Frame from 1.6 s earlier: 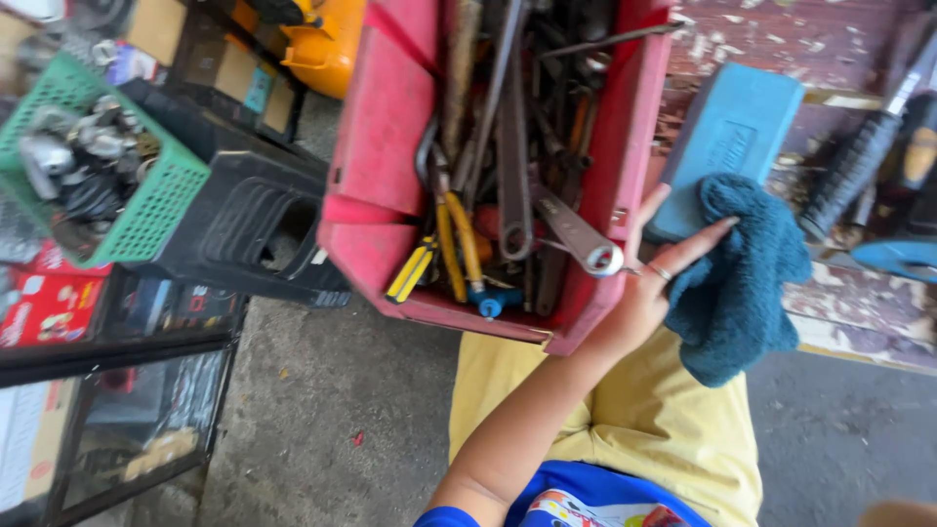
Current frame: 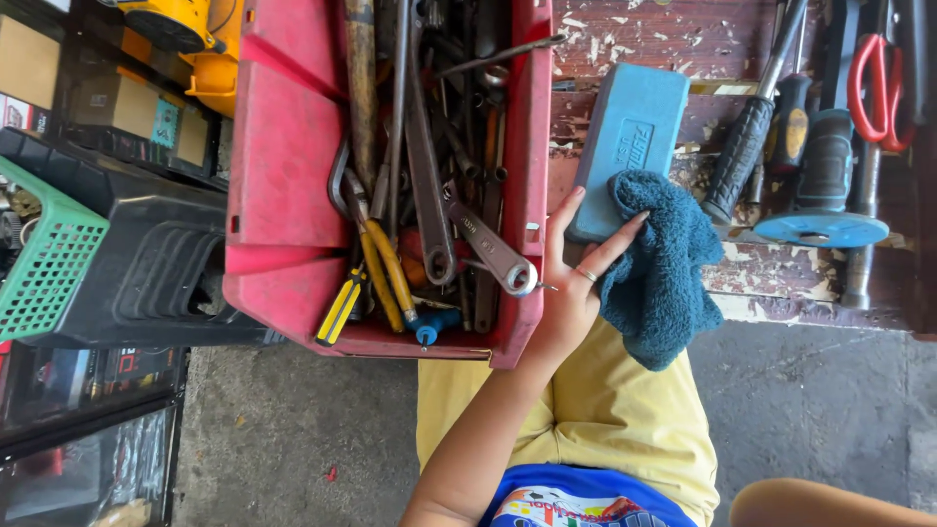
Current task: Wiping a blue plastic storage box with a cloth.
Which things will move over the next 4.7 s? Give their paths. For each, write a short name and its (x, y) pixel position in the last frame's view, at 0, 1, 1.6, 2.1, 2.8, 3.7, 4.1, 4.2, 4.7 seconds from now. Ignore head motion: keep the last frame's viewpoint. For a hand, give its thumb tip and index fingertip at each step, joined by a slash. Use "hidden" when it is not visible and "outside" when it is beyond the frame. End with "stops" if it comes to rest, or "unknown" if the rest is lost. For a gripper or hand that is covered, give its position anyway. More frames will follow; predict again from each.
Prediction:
blue plastic storage box: (630, 149) (617, 164) (620, 163) (621, 160) (614, 154) (619, 152) (619, 149) (624, 146) (631, 144)
dark teal cloth: (659, 269) (652, 316) (647, 314) (642, 311) (640, 296) (658, 293) (671, 295) (669, 298) (673, 307)
left hand: (588, 242)/(642, 219) (601, 234)/(565, 189) (618, 243)/(568, 194) (604, 240)/(569, 179) (644, 238)/(566, 175) (631, 232)/(568, 175) (621, 238)/(568, 171) (621, 243)/(568, 172) (613, 236)/(574, 168)
right hand: outside/(843, 435) (621, 226)/(620, 213) (616, 240)/(628, 241) (618, 258)/(628, 258) (646, 243)/(648, 243) (652, 209)/(640, 189) (660, 175)/(652, 163) (657, 192)/(647, 182) (650, 176)/(651, 172)

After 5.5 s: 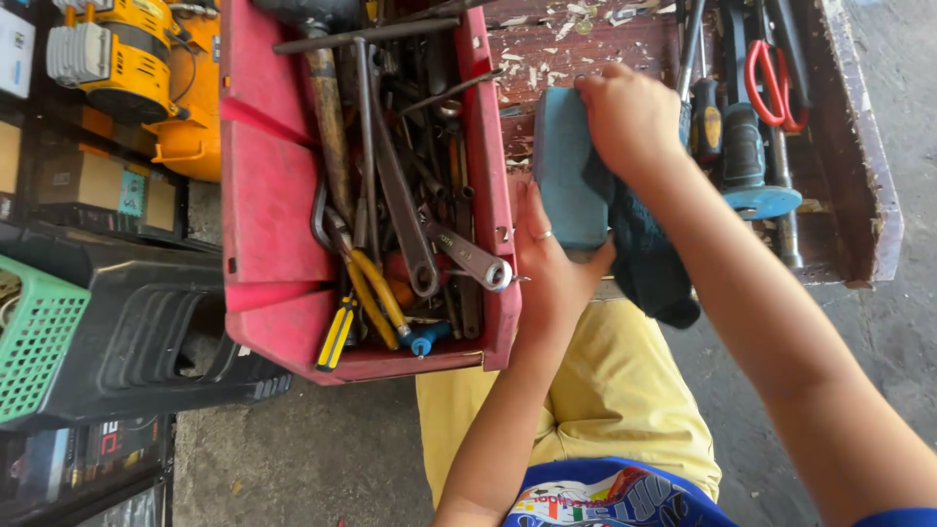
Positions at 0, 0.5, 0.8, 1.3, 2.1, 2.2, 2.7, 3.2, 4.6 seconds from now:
blue plastic storage box: (571, 168) (579, 177) (579, 176) (574, 179) (582, 178) (586, 183) (589, 172) (588, 182) (589, 188)
dark teal cloth: (649, 246) (652, 252) (654, 225) (656, 220) (661, 233) (662, 236) (668, 213) (663, 224) (663, 234)
left hand: (608, 235)/(528, 189) (603, 241)/(534, 190) (604, 242)/(531, 186) (607, 241)/(531, 187) (612, 245)/(542, 186) stops
right hand: (585, 99)/(577, 94) (602, 127)/(563, 113) (591, 108)/(568, 87) (572, 97)/(558, 88) (568, 128)/(577, 134) (577, 127)/(577, 130) (596, 76)/(597, 79) (596, 84)/(582, 90) (588, 109)/(577, 117)

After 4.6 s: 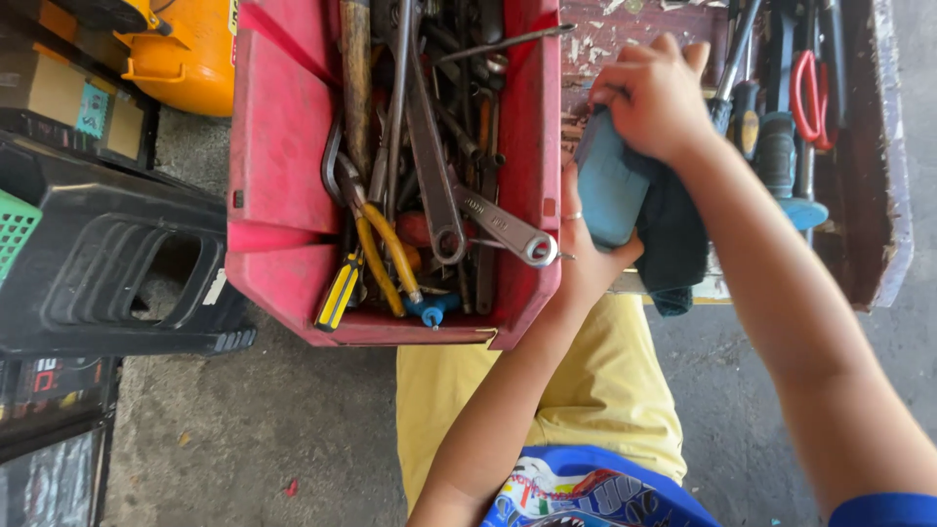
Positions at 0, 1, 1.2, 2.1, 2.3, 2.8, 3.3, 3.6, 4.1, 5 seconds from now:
blue plastic storage box: (612, 164) (612, 160) (616, 155) (623, 154) (622, 157) (656, 150) (589, 166) (596, 161) (592, 164) (605, 159)
dark teal cloth: (671, 222) (673, 208) (676, 216) (671, 210) (672, 183) (695, 161) (658, 186) (736, 215) (719, 241) (718, 294)
left hand: (631, 231)/(571, 159) (629, 225)/(569, 157) (631, 226)/(572, 156) (640, 242)/(605, 177) (652, 235)/(665, 208) (723, 290)/(743, 226) (586, 199)/(522, 141) (600, 205)/(544, 143) (640, 246)/(552, 158) (623, 248)/(607, 152)
right hand: (613, 84)/(600, 92) (609, 75)/(606, 85) (610, 91)/(601, 100) (687, 122)/(694, 108) (658, 190)/(659, 169) (674, 204)/(672, 198) (678, 196)/(696, 195) (875, 227)/(860, 235) (659, 167)/(660, 161) (644, 230)/(644, 210)

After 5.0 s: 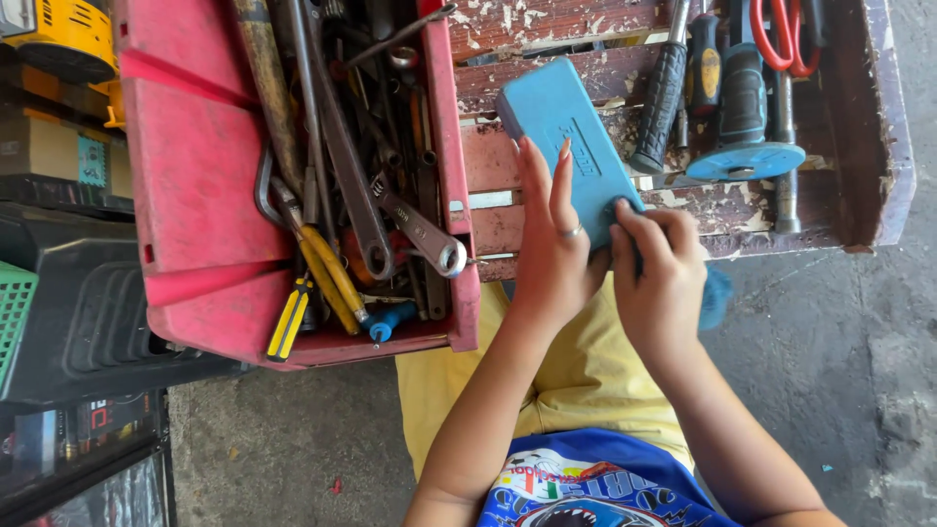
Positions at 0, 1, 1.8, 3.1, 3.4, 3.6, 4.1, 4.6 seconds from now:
blue plastic storage box: (571, 157) (572, 143) (566, 147) (572, 150) (571, 140) (574, 142) (577, 137) (579, 136)
dark teal cloth: (706, 293) (622, 315) (666, 317) (646, 296) (628, 296) (635, 300) (627, 298) (625, 303)
left hand: (607, 244)/(565, 155) (606, 231)/(547, 141) (611, 231)/(553, 146) (614, 238)/(571, 156) (610, 233)/(572, 151) (607, 232)/(575, 152) (607, 229)/(577, 148) (603, 226)/(578, 146)
right hand: (622, 229)/(619, 208) (612, 219)/(604, 190) (629, 214)/(625, 182) (624, 208)/(627, 196) (612, 212)/(615, 212) (601, 193)/(607, 199) (607, 208)/(614, 218) (602, 210)/(612, 216)

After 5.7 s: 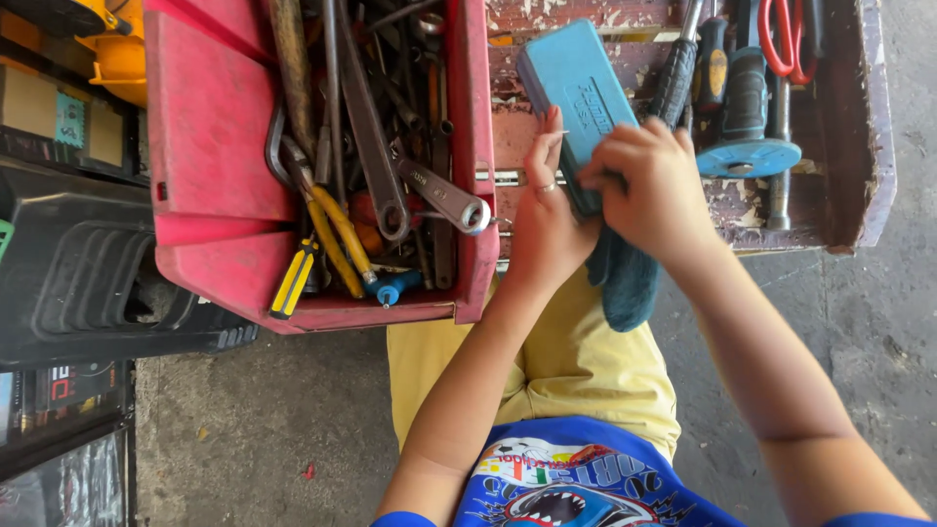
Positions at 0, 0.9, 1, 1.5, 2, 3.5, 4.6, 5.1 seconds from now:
blue plastic storage box: (581, 111) (600, 114) (598, 101) (601, 92) (547, 63) (591, 146) (598, 141) (600, 160)
dark teal cloth: (625, 271) (638, 270) (640, 265) (652, 252) (639, 213) (620, 251) (636, 258) (634, 255)
left hand: (596, 201)/(560, 134) (608, 206)/(553, 125) (614, 203)/(572, 118) (655, 171)/(620, 76) (569, 122)/(504, 76) (601, 211)/(569, 148) stops
right hand: (583, 179)/(594, 182) (656, 197)/(658, 184) (662, 202)/(665, 188) (701, 179)/(702, 171) (658, 87)/(665, 71) (603, 127)/(620, 129) (596, 150)/(603, 146) (567, 131)/(571, 124)

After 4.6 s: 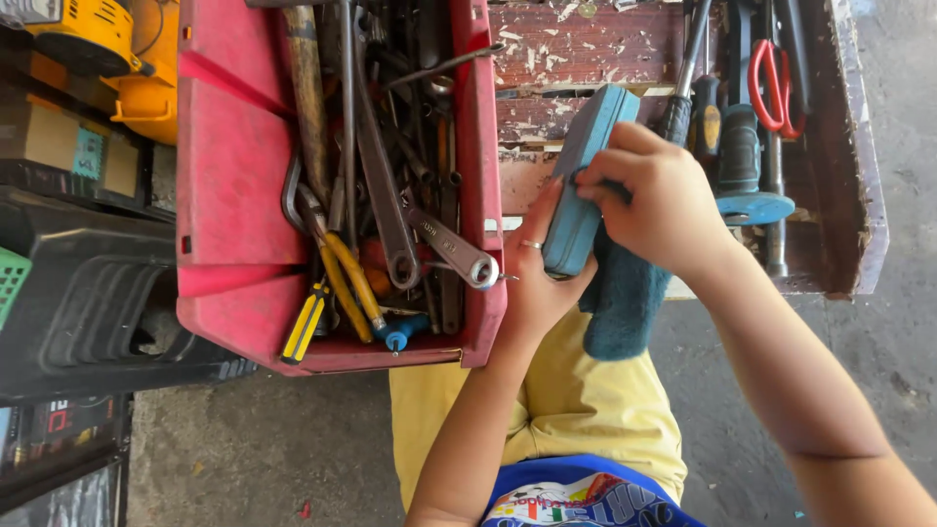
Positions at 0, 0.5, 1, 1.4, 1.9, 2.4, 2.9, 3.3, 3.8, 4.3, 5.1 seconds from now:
blue plastic storage box: (589, 179) (591, 196) (599, 190) (598, 194) (606, 191) (611, 185) (607, 189) (610, 185) (618, 178) (604, 177) (610, 180)
dark teal cloth: (627, 290) (626, 286) (625, 278) (638, 266) (649, 246) (649, 238) (650, 239) (646, 258) (652, 237) (635, 253) (635, 270)
left hand: (589, 247)/(561, 183) (595, 249)/(567, 185) (595, 254)/(568, 193) (594, 252)/(568, 193) (610, 245)/(575, 182) (605, 253)/(585, 187) (602, 250)/(578, 189) (608, 248)/(588, 190) (607, 244)/(580, 184) (598, 240)/(577, 181) (602, 239)/(585, 185)
right hand: (587, 186)/(594, 183) (560, 166)/(564, 159) (599, 195)/(589, 194) (596, 188)/(581, 182) (610, 126)/(611, 111) (639, 86)/(642, 84) (640, 101)/(639, 104) (637, 138)/(640, 138) (673, 102)/(660, 108) (629, 129)/(625, 133) (631, 131)/(630, 148)

